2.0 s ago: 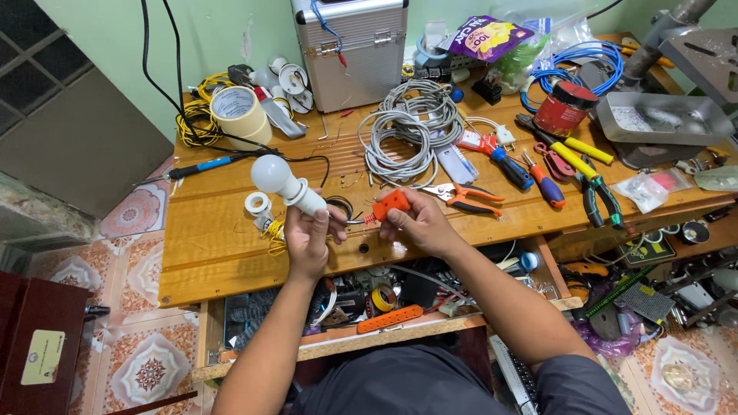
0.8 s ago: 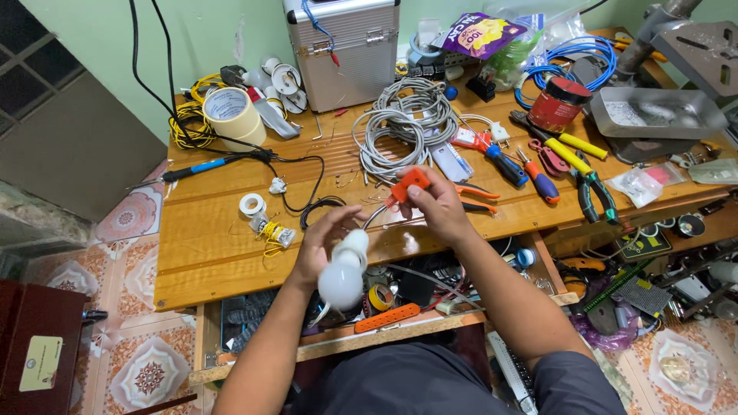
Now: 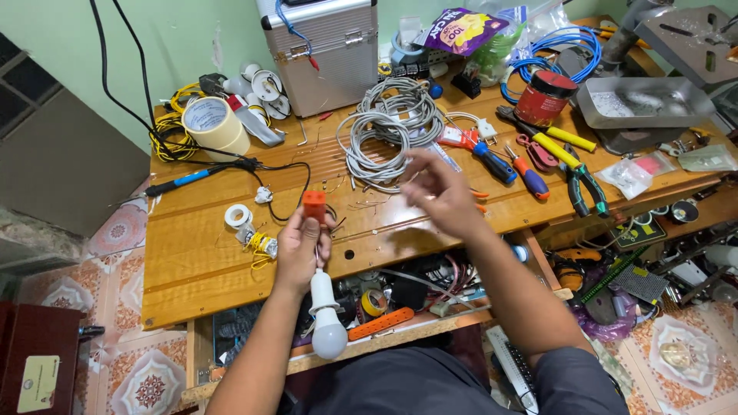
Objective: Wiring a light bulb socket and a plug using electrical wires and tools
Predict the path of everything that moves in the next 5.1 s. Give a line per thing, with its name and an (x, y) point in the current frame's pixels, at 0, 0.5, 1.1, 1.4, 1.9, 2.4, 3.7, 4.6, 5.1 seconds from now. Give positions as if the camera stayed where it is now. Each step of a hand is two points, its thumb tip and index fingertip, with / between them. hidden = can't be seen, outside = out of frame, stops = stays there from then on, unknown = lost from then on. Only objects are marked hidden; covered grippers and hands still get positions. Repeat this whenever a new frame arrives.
white plug with short white wires: (485, 129) (487, 127) (489, 127) (467, 113) (489, 104) (484, 104) (348, 185) (345, 194) (342, 196)
left hand: (311, 215)/(323, 206) (301, 214)/(313, 204) (312, 217)/(321, 210) (317, 216)/(325, 209) (317, 214)/(325, 209) (317, 214)/(326, 206) (333, 223)/(339, 212) stops
right hand: (402, 189)/(405, 153) (486, 124)/(488, 110) (496, 127)/(494, 116) (456, 150)/(453, 124) (490, 109)/(488, 100) (484, 123)/(493, 104) (351, 181)/(350, 171) (343, 192)/(346, 189) (336, 192)/(339, 191)

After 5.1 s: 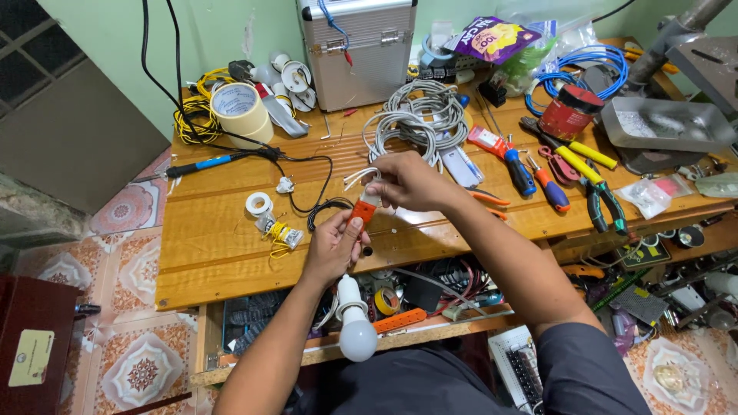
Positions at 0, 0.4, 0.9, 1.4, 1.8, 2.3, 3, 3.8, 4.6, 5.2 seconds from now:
light bulb in white holder with orange socket: (349, 296) (339, 279) (339, 281) (353, 293) (359, 300) (339, 307) (443, 279) (313, 215) (331, 247) (331, 247)
white plug with short white wires: (372, 194) (329, 170) (336, 171) (360, 180) (367, 188) (360, 199) (467, 179) (438, 183) (412, 218) (362, 205)
left hand: (358, 219)/(366, 213) (330, 198)/(349, 203) (335, 202)/(345, 201) (352, 210)/(358, 211) (355, 215)/(362, 214) (351, 216)/(356, 202) (444, 198)/(452, 171) (364, 167)/(368, 154) (422, 231)/(420, 203) (364, 208)/(361, 194)
right hand: (367, 189)/(370, 188) (385, 129)/(369, 122) (370, 149)/(353, 146) (362, 154)/(355, 142) (370, 156)/(365, 153) (354, 189)/(356, 171) (478, 174)/(473, 166) (445, 176)/(445, 175) (423, 220)/(418, 201) (459, 208)/(464, 191)

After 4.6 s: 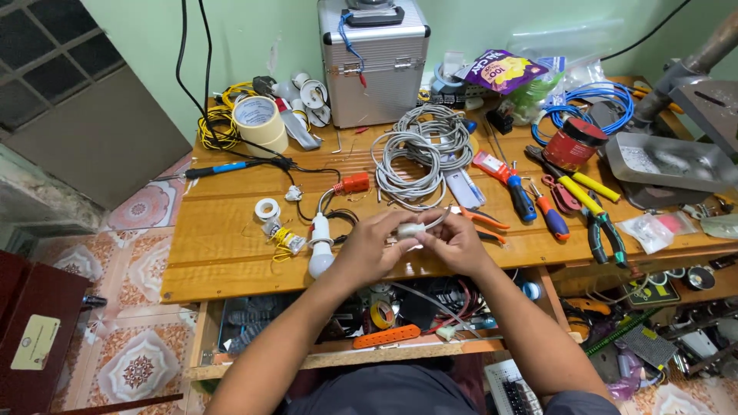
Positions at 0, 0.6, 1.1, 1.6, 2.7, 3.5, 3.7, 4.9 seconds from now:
white plug with short white wires: (409, 232) (362, 216) (340, 208) (327, 206) stops
left hand: (417, 244)/(417, 218) (364, 219)/(362, 205) (344, 211)/(337, 202) (333, 207)/(323, 199) (344, 210)/(328, 205) (345, 210)/(329, 206) (345, 211)/(329, 206) (339, 208)/(326, 204)
right hand: (420, 235)/(417, 217) (457, 227)/(463, 211) (459, 236)/(460, 207) stops

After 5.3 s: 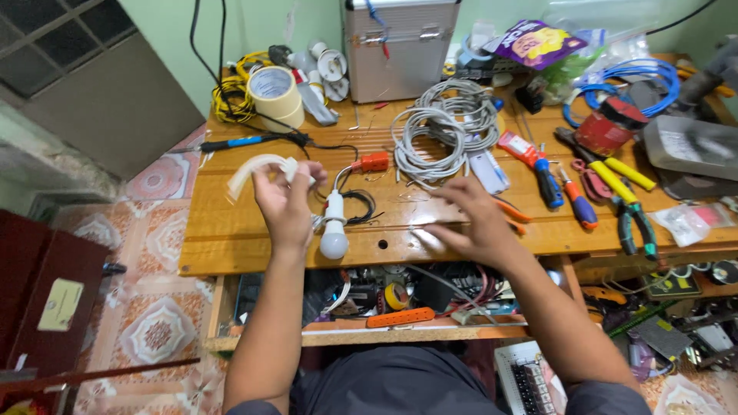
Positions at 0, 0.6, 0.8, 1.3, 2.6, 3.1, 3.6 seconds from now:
light bulb in white holder with orange socket: (334, 209) (339, 196) (367, 188) (478, 57) hidden hidden hidden
white plug with short white wires: (293, 171) (273, 145) (279, 128) outside hidden hidden outside
left hand: (305, 166)/(285, 164) (298, 135)/(291, 133) (306, 121)/(299, 119) outside outside outside outside
right hand: (426, 229)/(429, 193) (334, 247)/(325, 217) (372, 210)/(375, 203) (497, 74)/(515, 57) unknown

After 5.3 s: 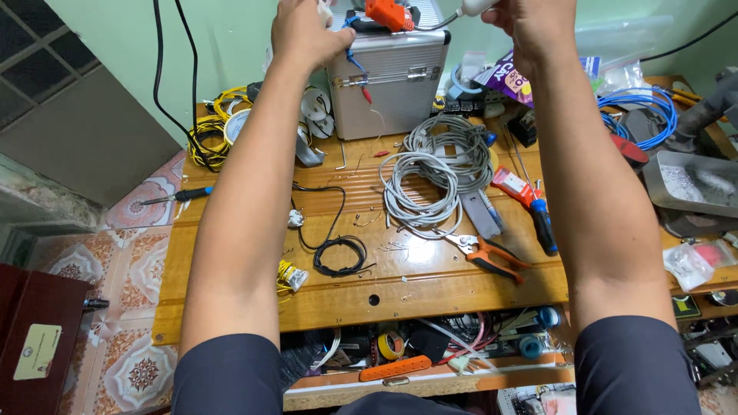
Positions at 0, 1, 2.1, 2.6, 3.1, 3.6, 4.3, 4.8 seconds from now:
light bulb in white holder with orange socket: (475, 6) (405, 185) (397, 263) (633, 138) (666, 105) (639, 119) (645, 135) (645, 135)
white plug with short white wires: (325, 12) (265, 256) (265, 289) (315, 280) (350, 268) (357, 259) (379, 292) (376, 287)
left hand: (348, 34)/(329, 12) (333, 244)/(314, 211) (260, 260)/(269, 239) (323, 274)/(299, 244) (355, 273)/(342, 235) (361, 272)/(347, 236) (378, 296)/(381, 274) (372, 290)/(379, 268)
right hand: outside (433, 176)/(441, 140) (415, 277)/(418, 244) (658, 166)/(674, 155) (674, 118)/(695, 105) (651, 125)/(667, 103) (400, 266)/(392, 228) (398, 262)/(393, 246)

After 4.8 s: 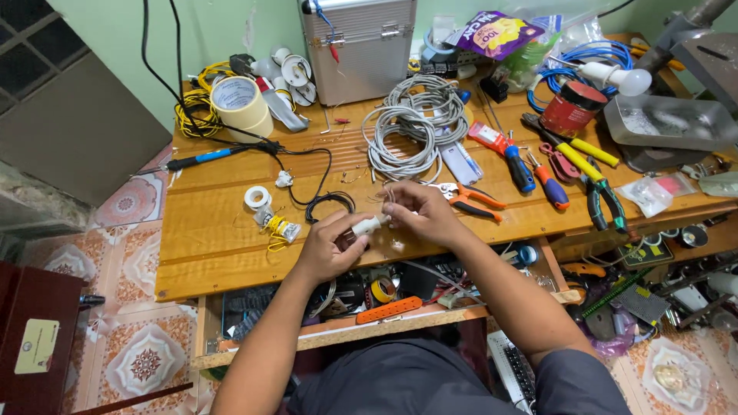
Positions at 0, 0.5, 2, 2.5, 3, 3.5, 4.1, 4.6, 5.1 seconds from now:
white plug with short white wires: (367, 226) (376, 209) (519, 122) stops
coil of light grey cable: (401, 143) (401, 143) (403, 112) (379, 197) (373, 212) (374, 209) (377, 200) (379, 193) (374, 182)
left hand: (364, 236)/(369, 214) (363, 223)/(360, 209) (357, 220)/(355, 207) (390, 217)/(379, 167) (364, 189)/(363, 203) (367, 192)/(362, 170) (347, 182)/(351, 174) (341, 179)/(341, 170) (352, 187)/(343, 174)
right hand: (387, 206)/(380, 194) (409, 192)/(407, 193) (430, 96)/(425, 88) (397, 182)/(392, 167) (386, 202)/(386, 198) (396, 196)/(392, 194) (402, 178)/(393, 172) (410, 176)/(393, 168) (391, 194)/(407, 174)

